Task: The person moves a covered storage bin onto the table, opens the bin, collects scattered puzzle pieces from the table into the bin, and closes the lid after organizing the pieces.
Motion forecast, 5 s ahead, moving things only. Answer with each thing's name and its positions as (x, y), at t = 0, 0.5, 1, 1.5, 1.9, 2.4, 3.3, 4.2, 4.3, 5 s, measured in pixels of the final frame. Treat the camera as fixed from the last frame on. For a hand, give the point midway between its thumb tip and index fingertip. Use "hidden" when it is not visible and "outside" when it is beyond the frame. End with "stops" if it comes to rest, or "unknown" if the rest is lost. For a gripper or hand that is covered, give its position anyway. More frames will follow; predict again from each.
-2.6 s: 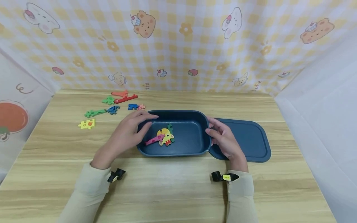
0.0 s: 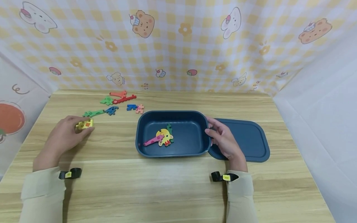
yellow rectangular puzzle piece: (85, 125) (84, 125) (83, 124) (86, 123) (88, 122) (93, 121) (103, 121) (128, 122) (132, 122) (148, 126)
left hand: (87, 125) (87, 123) (85, 121) (88, 120) (91, 120) (98, 120) (108, 120) (134, 121) (137, 121) (153, 127)

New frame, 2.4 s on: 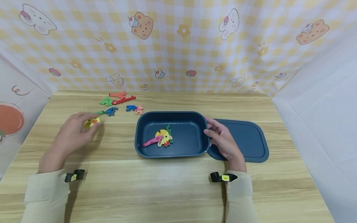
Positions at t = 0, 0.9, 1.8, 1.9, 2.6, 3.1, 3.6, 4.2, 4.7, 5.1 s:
yellow rectangular puzzle piece: (92, 122) (102, 122) (127, 123) (131, 123) (147, 126) (153, 129) stops
left hand: (97, 121) (108, 121) (133, 122) (137, 122) (152, 127) (157, 131) (159, 132) (155, 128) (136, 113) (110, 109)

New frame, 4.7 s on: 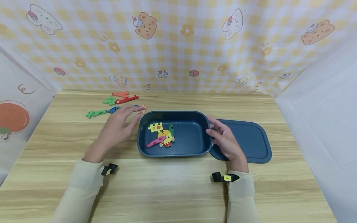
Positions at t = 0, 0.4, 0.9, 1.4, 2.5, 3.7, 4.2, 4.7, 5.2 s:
long green puzzle piece: (96, 113) (96, 113) (96, 113) (96, 113) (97, 113) (103, 110) (115, 113) (130, 116) (147, 120)
left hand: (139, 112) (113, 108) (98, 106) (96, 108) (97, 113) (100, 109) (116, 110) (133, 113) (145, 120)

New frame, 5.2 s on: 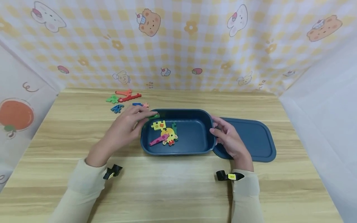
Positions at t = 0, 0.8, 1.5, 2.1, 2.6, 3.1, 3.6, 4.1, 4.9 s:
long green puzzle piece: (152, 117) (164, 124) (169, 128) (184, 137) stops
left hand: (149, 118) (163, 126) (168, 130) (167, 126) (149, 111) (127, 103) (121, 107) (120, 108) (119, 109)

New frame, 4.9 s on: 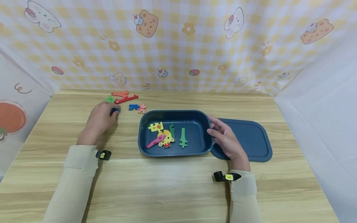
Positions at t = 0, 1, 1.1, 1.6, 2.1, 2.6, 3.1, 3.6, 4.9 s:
dark blue puzzle piece: (115, 110) (122, 114) (124, 114) (136, 117) (149, 122) (161, 130) (160, 149) stops
left hand: (116, 111) (126, 114) (128, 114) (138, 119) (150, 124) (162, 132) (165, 135) (158, 119) (143, 109)

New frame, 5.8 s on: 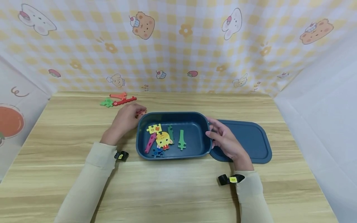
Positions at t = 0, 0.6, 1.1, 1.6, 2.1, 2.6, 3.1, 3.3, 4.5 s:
small light pink puzzle piece: (141, 113) (139, 114) (133, 113) (135, 113) (146, 118) (156, 125) (164, 128) (165, 129) (166, 125)
left hand: (142, 112) (140, 114) (135, 113) (138, 112) (149, 120) (158, 126) (165, 130) (167, 131) (151, 113)

